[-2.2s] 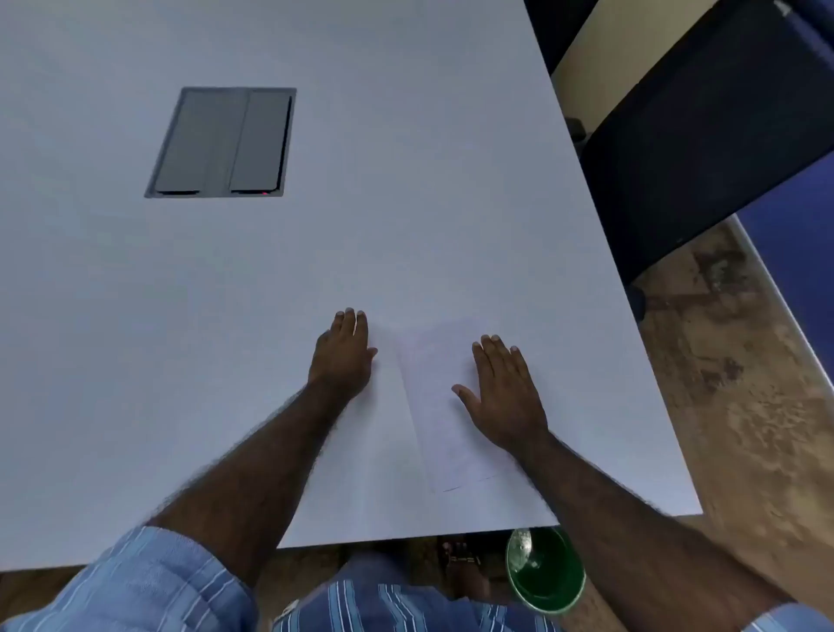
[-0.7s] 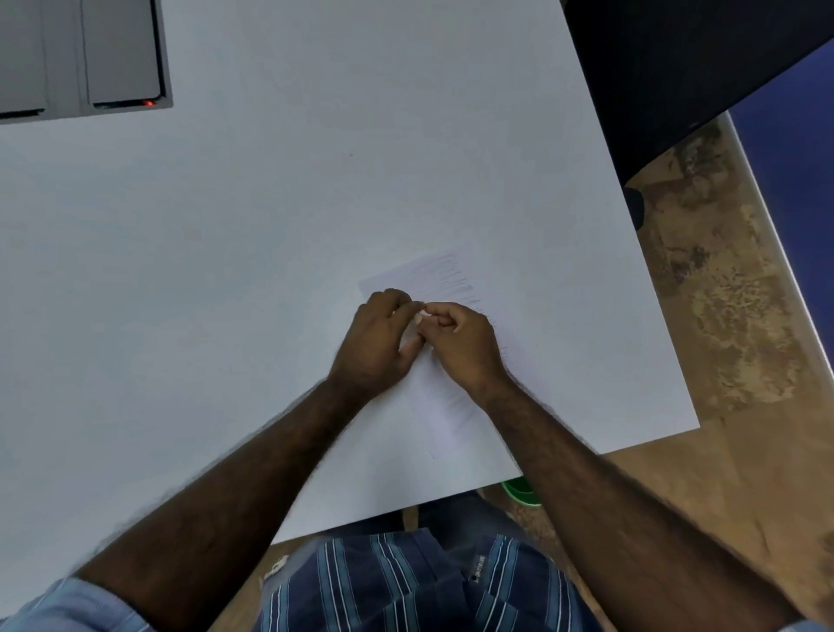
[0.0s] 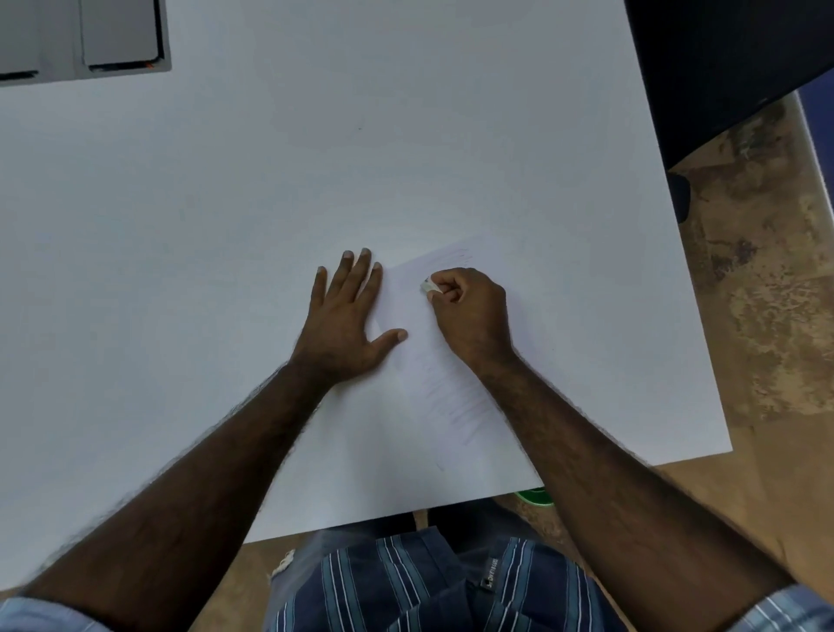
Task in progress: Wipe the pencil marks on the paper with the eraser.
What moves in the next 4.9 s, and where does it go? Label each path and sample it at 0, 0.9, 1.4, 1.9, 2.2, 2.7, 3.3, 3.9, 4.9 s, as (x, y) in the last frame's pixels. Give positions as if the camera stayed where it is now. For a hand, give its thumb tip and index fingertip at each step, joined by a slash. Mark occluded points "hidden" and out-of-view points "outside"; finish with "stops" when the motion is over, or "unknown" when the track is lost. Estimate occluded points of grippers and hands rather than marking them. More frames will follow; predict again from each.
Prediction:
small white eraser: (429, 287) (431, 266) (399, 288) (427, 277) (451, 259) (418, 282) (407, 281) (447, 248) (405, 284)
white paper with pencil marks: (451, 349) (449, 349) (454, 346) (454, 352) (461, 341) (459, 340) (460, 339) stops
left hand: (403, 327)/(375, 262) (428, 367)/(371, 262) (431, 367)/(375, 260) (434, 365)/(378, 258) (431, 348)/(379, 261) (435, 357)/(383, 271) stops
right hand: (432, 291)/(437, 282) (439, 268)/(437, 272) (400, 288)/(401, 284) (433, 278)/(431, 282) (458, 264)/(454, 262) (424, 282)/(420, 284) (413, 279)/(413, 286) (455, 251)/(455, 258) (410, 286)/(411, 283)

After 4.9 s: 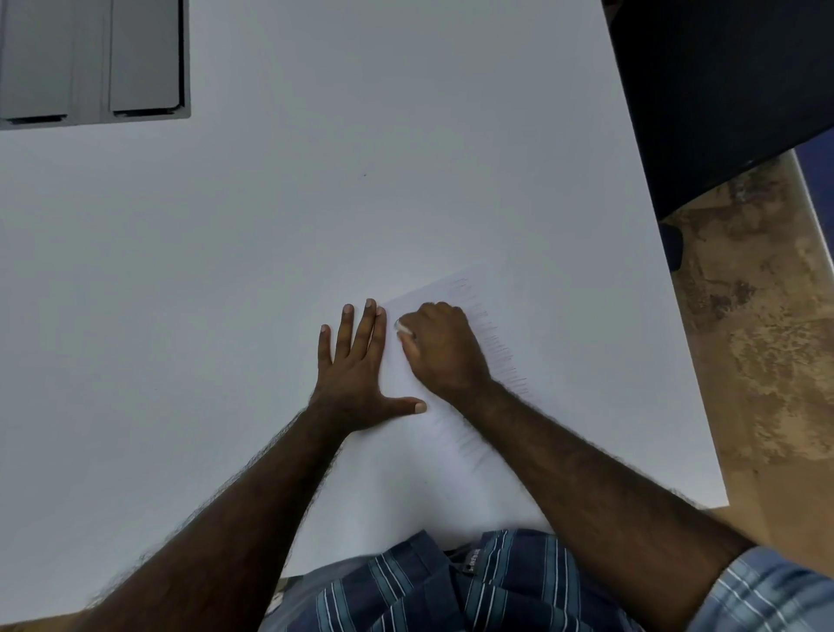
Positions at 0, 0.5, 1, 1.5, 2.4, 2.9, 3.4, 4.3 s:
small white eraser: (401, 327) (430, 299) (443, 288) (440, 310) (452, 300) (425, 310) (419, 315) (460, 286)
left hand: (430, 401)/(376, 308) (429, 402)/(376, 308) (429, 402)/(377, 309) (405, 367)/(388, 297) (417, 377)/(393, 295) stops
right hand: (407, 329)/(408, 326) (436, 304)/(436, 310) (449, 289)/(451, 296) (444, 311)/(445, 313) (458, 305)/(458, 310) (433, 310)/(432, 315) (426, 316)/(426, 318) (464, 292)/(464, 297)

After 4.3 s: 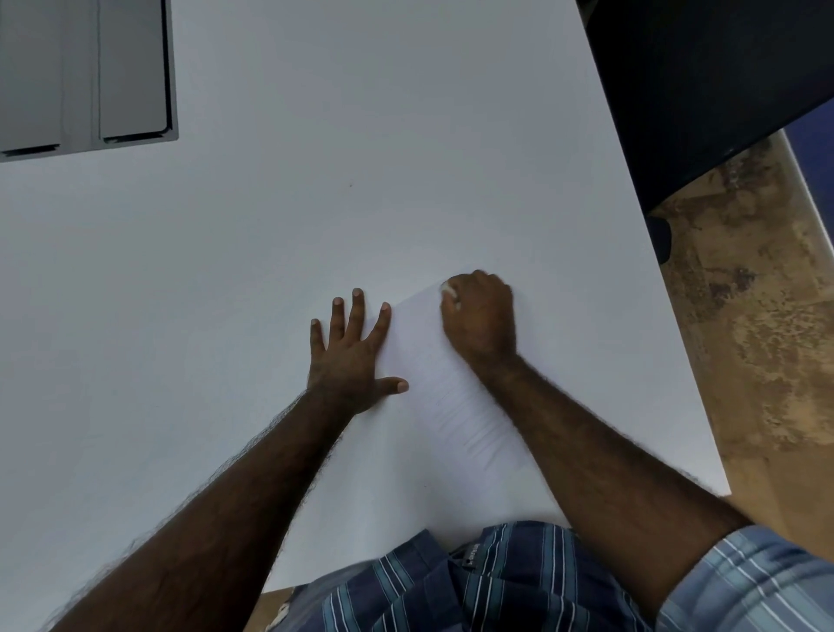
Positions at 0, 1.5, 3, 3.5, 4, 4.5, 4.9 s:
small white eraser: (448, 289) (468, 294) (437, 299) (424, 319) (424, 331) (414, 333) (402, 341)
left hand: (411, 382)/(383, 301) (382, 340)/(430, 276) stops
right hand: (453, 296)/(454, 300) (473, 299)/(472, 301) (445, 302)/(444, 304) (432, 320)/(431, 321) (432, 330)/(430, 331) (420, 334)/(420, 333) (405, 341)/(407, 336)

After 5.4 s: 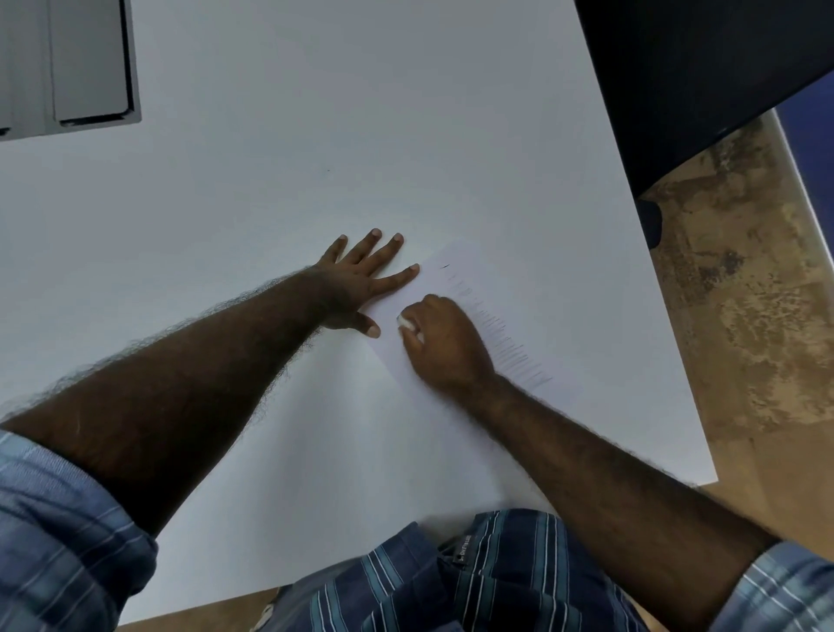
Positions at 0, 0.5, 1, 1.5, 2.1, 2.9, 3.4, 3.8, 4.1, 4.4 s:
small white eraser: (405, 323) (399, 329) (445, 284) (440, 299) (435, 280) (418, 304) (448, 266) (461, 252) (431, 269) (446, 268)
left hand: (374, 334)/(412, 262) (376, 334)/(412, 262) (378, 333)/(414, 259) (404, 373)/(367, 311) (421, 392)/(363, 306) stops
right hand: (408, 324)/(410, 317) (405, 327)/(406, 326) (450, 289)/(451, 294) (444, 302)/(448, 305) (445, 285)/(443, 288) (426, 307)/(423, 309) (459, 269)/(457, 274) (472, 256)/(470, 262) (438, 273)/(441, 278) (455, 273)/(454, 277)

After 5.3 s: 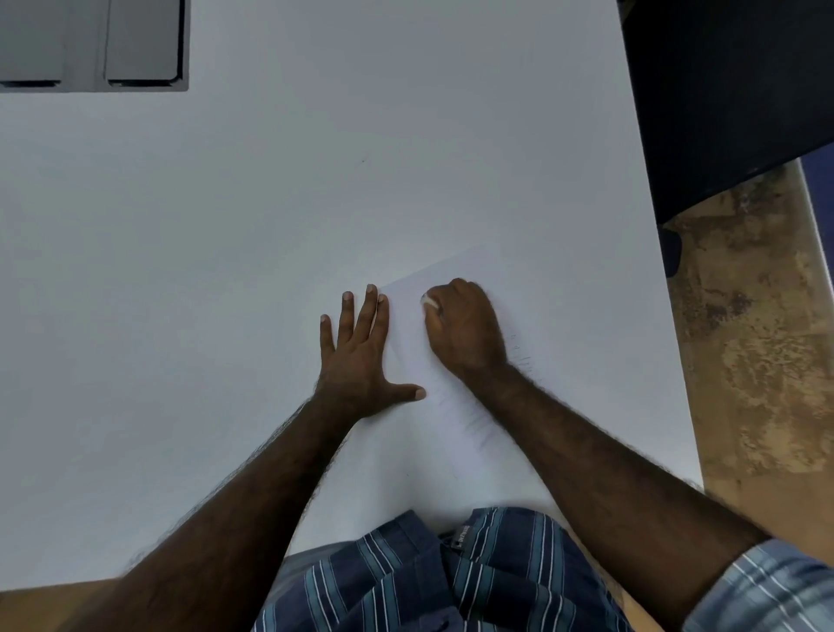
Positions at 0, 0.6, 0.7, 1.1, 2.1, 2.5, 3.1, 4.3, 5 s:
small white eraser: (429, 301) (412, 330) (441, 303) (440, 300) (463, 293) (428, 328) (452, 303) (431, 327) (438, 319)
right hand: (437, 300)/(436, 304) (418, 332)/(417, 332) (448, 305)/(446, 309) (450, 306)/(446, 308) (471, 300)/(468, 301) (434, 329)/(431, 331) (459, 307)/(456, 307) (435, 329)/(434, 330) (445, 320)/(443, 323)

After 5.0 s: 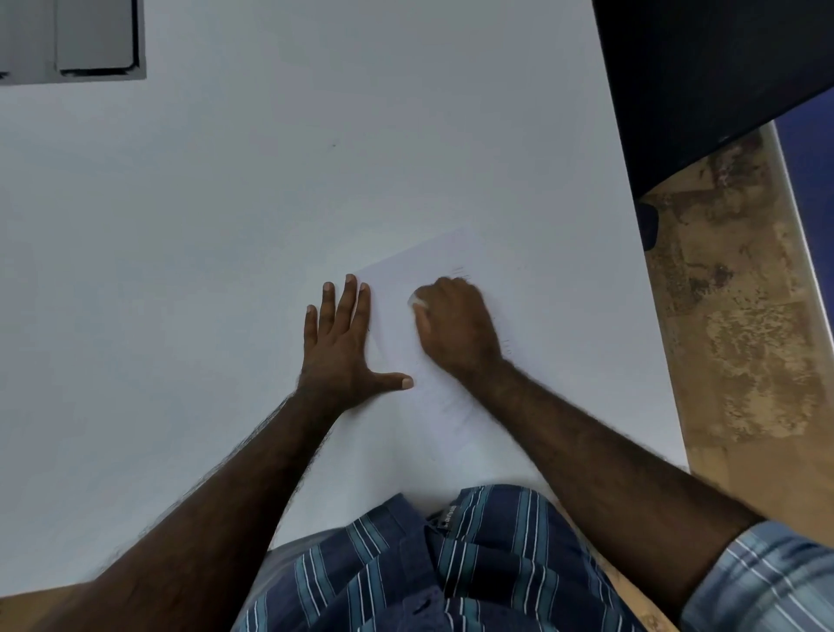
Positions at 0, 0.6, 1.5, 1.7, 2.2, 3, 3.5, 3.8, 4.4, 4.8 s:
small white eraser: (417, 302) (428, 280) (432, 261) (417, 302) (435, 292) (446, 278) (446, 281) (391, 344) (418, 318) (445, 289)
left hand: (417, 380)/(361, 285) (416, 380)/(361, 285) (416, 379)/(360, 285) (417, 379)/(366, 285) (417, 380)/(371, 285) (416, 380)/(370, 285) (416, 380)/(370, 286) (415, 375)/(370, 287) (416, 378)/(370, 285) (415, 362)/(371, 281)
right hand: (424, 303)/(423, 306) (436, 283)/(436, 286) (441, 262)/(444, 268) (421, 303)/(421, 302) (442, 296)/(442, 300) (455, 282)/(455, 285) (454, 286)/(453, 286) (400, 345)/(398, 341) (426, 320)/(426, 321) (454, 292)/(454, 293)

